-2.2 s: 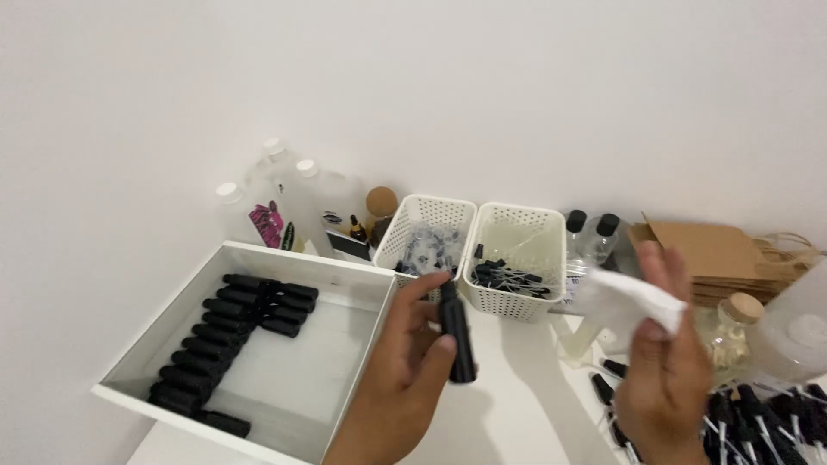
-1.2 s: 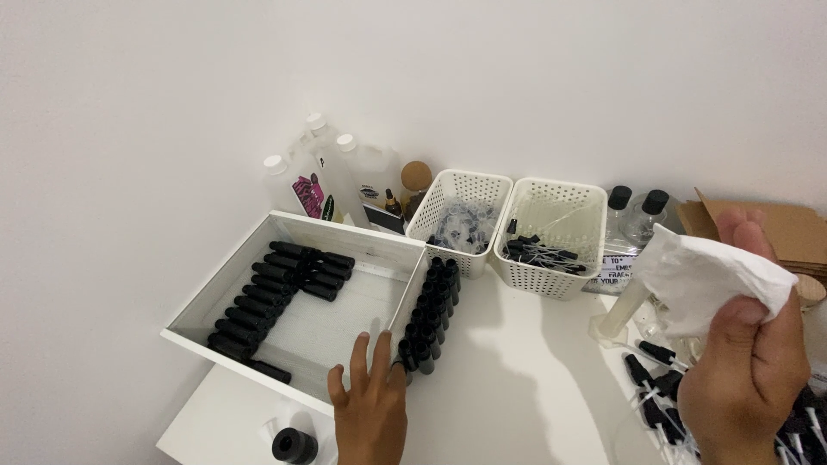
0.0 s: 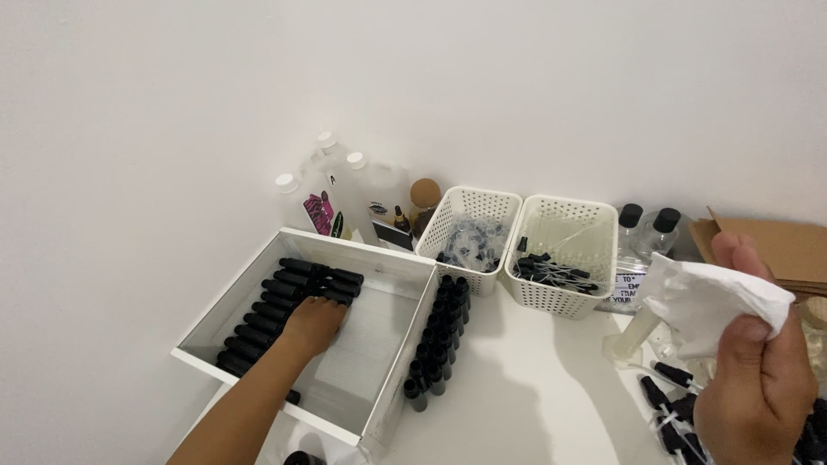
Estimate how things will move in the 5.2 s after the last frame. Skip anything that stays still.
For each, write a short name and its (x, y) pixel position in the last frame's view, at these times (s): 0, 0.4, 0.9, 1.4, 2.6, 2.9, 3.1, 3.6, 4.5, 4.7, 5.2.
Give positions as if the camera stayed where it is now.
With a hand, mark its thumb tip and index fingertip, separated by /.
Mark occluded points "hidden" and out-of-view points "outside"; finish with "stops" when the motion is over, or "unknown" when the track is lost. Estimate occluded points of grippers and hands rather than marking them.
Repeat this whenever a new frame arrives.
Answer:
white tissue: (711, 300) (710, 292) (563, 294) (588, 292) (565, 360) (557, 354) (573, 343) (568, 363) (535, 393) (545, 365) (594, 362)
small black bottle: (326, 307) (400, 292) (534, 312) (573, 320) (560, 349) (553, 364) (556, 351) (558, 371) (556, 358) (545, 376) (569, 363)
left hand: (330, 328)/(341, 317) (406, 305)/(397, 289) (560, 315)/(560, 294) (582, 350)/(560, 278) (570, 401)/(550, 287) (560, 402)/(547, 284) (561, 365)/(574, 304) (577, 401)/(591, 309) (543, 415)/(533, 266) (551, 409)/(542, 265) (551, 358)/(600, 325)
right hand: (751, 311)/(746, 252) (750, 309)/(725, 249) (565, 335)/(553, 280) (601, 312)/(585, 259) (573, 381)/(549, 331) (577, 374)/(549, 326) (597, 360)/(580, 324) (568, 388)/(576, 344) (532, 406)/(524, 367) (556, 389)/(542, 338) (605, 381)/(595, 344)

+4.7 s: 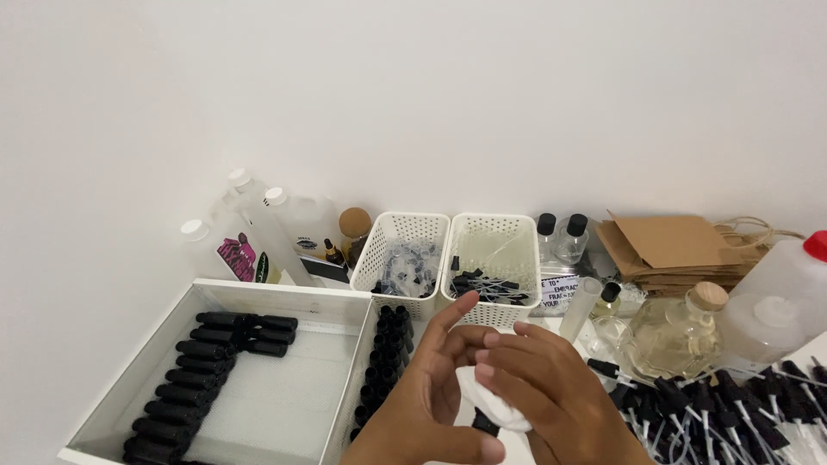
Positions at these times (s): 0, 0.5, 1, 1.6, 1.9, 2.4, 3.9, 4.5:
white tissue: (488, 398) (533, 388) (485, 357) (474, 385) (515, 382) (500, 403) (506, 351) (564, 371)
small black bottle: (488, 413) (508, 394) (486, 387) (467, 396) (493, 381) (504, 422) (487, 361) (565, 416)
left hand: (498, 450)/(473, 294) (491, 394)/(534, 346) (505, 427)/(473, 318) (476, 428)/(463, 311) (476, 384)/(516, 339) (512, 451)/(478, 321) (471, 347)/(485, 400) (549, 396)/(537, 442)
right hand: (502, 421)/(481, 370) (545, 404)/(531, 369) (510, 366)/(474, 335) (509, 391)/(465, 361) (521, 384)/(507, 352) (513, 400)/(477, 390) (516, 372)/(509, 317) (587, 379)/(570, 351)

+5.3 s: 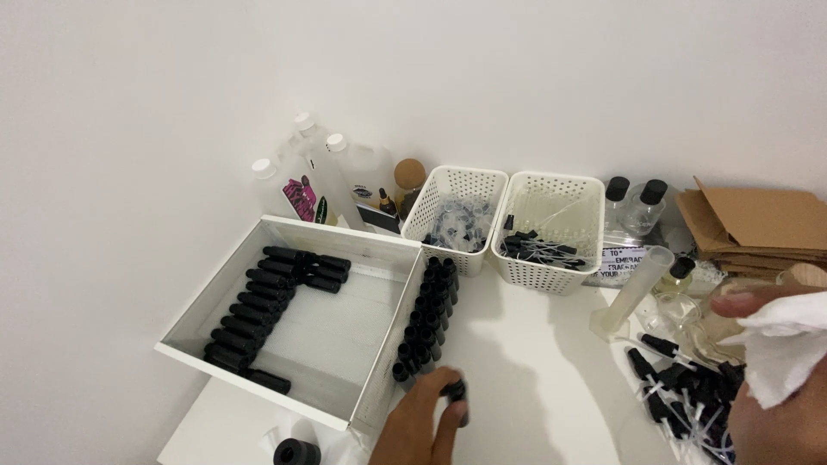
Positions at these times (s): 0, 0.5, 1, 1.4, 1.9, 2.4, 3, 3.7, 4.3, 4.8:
white tissue: (783, 346) (798, 353) (802, 344) (782, 341) (788, 343) (763, 330) (766, 327) (641, 260) (553, 259) (568, 262)
small black bottle: (456, 398) (419, 385) (420, 384) (423, 382) (421, 379) stops
small black bottle: (323, 284) (323, 284) (323, 284) (323, 284) (323, 284) (321, 281) (344, 284) (550, 266) (531, 274) (555, 276)
left hand: (458, 403)/(458, 375) (420, 390)/(420, 395) (409, 368)/(411, 377) (410, 369)/(411, 376) (413, 377)/(411, 376) (331, 291)/(326, 286) (337, 298)/(333, 284) (533, 285)/(527, 267) (524, 288)/(511, 280) (522, 295)/(536, 287)
right hand: (781, 295)/(723, 309) (789, 294)/(742, 331) (794, 280)/(750, 326) (760, 334)/(804, 347) (796, 303)/(735, 323) (768, 335)/(788, 348) outside/(752, 293) (660, 266)/(657, 227) (572, 287)/(567, 249) (585, 287)/(574, 247)

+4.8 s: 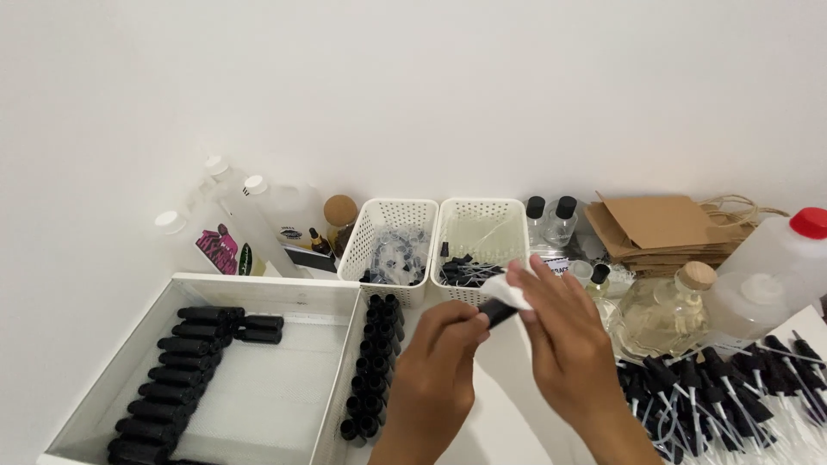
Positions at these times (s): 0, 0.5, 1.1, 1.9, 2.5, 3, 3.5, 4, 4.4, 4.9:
white tissue: (507, 292) (506, 299) (545, 291) (503, 314) (508, 349) (490, 314) (487, 323) (509, 344) (525, 321) (581, 307)
small black bottle: (496, 311) (501, 322) (520, 318) (502, 332) (497, 341) (465, 325) (481, 353) (500, 371) (524, 350) (505, 338)
left hand: (468, 332)/(480, 323) (502, 359)/(504, 350) (496, 341)/(488, 322) (493, 346)/(504, 331) (462, 342)/(473, 315) (478, 328)/(468, 298) (498, 352)/(478, 335) (506, 376)/(483, 366) (525, 363)/(508, 354) (500, 359)/(493, 331)
right hand: (525, 314)/(510, 277) (529, 318)/(502, 288) (562, 302)/(544, 275) (523, 333)/(496, 304) (522, 325)/(490, 313) (508, 330)/(494, 292) (519, 345)/(491, 303) (533, 352)/(510, 339) (557, 327)/(532, 323) (615, 334)/(599, 286)

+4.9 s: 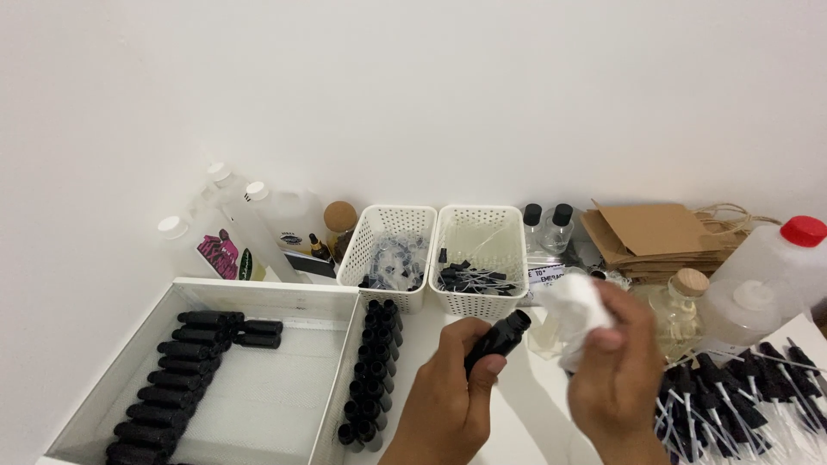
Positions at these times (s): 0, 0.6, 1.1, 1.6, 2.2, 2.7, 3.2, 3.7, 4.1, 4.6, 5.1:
white tissue: (572, 311) (520, 316) (640, 304) (687, 310) (700, 314) (675, 314) (662, 314) (664, 314) (660, 307) (619, 293) (607, 293)
small black bottle: (498, 340) (515, 345) (462, 311) (435, 334) (418, 324) (412, 320) (411, 319) (411, 320) (404, 312) stops
left hand: (493, 362)/(487, 334) (516, 369)/(499, 342) (459, 338)/(465, 295) (431, 331)/(428, 320) (406, 312)/(412, 320) (401, 311)/(405, 313) (403, 306)/(401, 311) (399, 303)/(399, 311) (399, 312)/(390, 312) (252, 351)/(258, 328) (242, 353)/(250, 336)
right hand: (604, 337)/(591, 290) (540, 332)/(541, 346) (690, 316)/(653, 293) (770, 321)/(693, 287) (798, 326)/(702, 294) (763, 325)/(678, 308) (742, 322)/(667, 305) (744, 320)/(665, 302) (720, 319)/(667, 297) (625, 304)/(633, 280) (621, 303)/(618, 285)

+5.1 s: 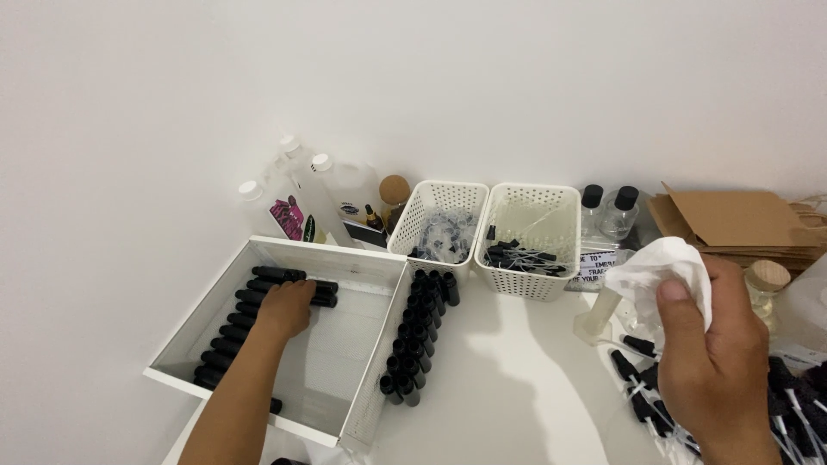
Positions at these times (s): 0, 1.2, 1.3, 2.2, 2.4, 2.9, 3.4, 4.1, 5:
white tissue: (662, 276) (493, 306) (500, 301) (515, 296) (505, 306) (525, 291) (538, 337) (529, 301) (560, 289)
small black bottle: (319, 300) (478, 301) (481, 293) (497, 285) (487, 293) (498, 283) (527, 301) (515, 322) (531, 308)
left hand: (303, 309)/(311, 294) (489, 316)/(489, 289) (491, 307)/(489, 285) (500, 306)/(495, 276) (492, 304)/(487, 292) (507, 309)/(487, 280) (511, 318)/(521, 281) (511, 318)/(511, 312) (513, 317)/(514, 305)
right hand: (676, 287)/(676, 270) (500, 327)/(496, 277) (507, 322)/(500, 272) (524, 317)/(525, 261) (510, 327)/(507, 274) (518, 312)/(507, 323) (554, 292)/(519, 277) (545, 316)/(518, 279) (574, 296)/(547, 273)

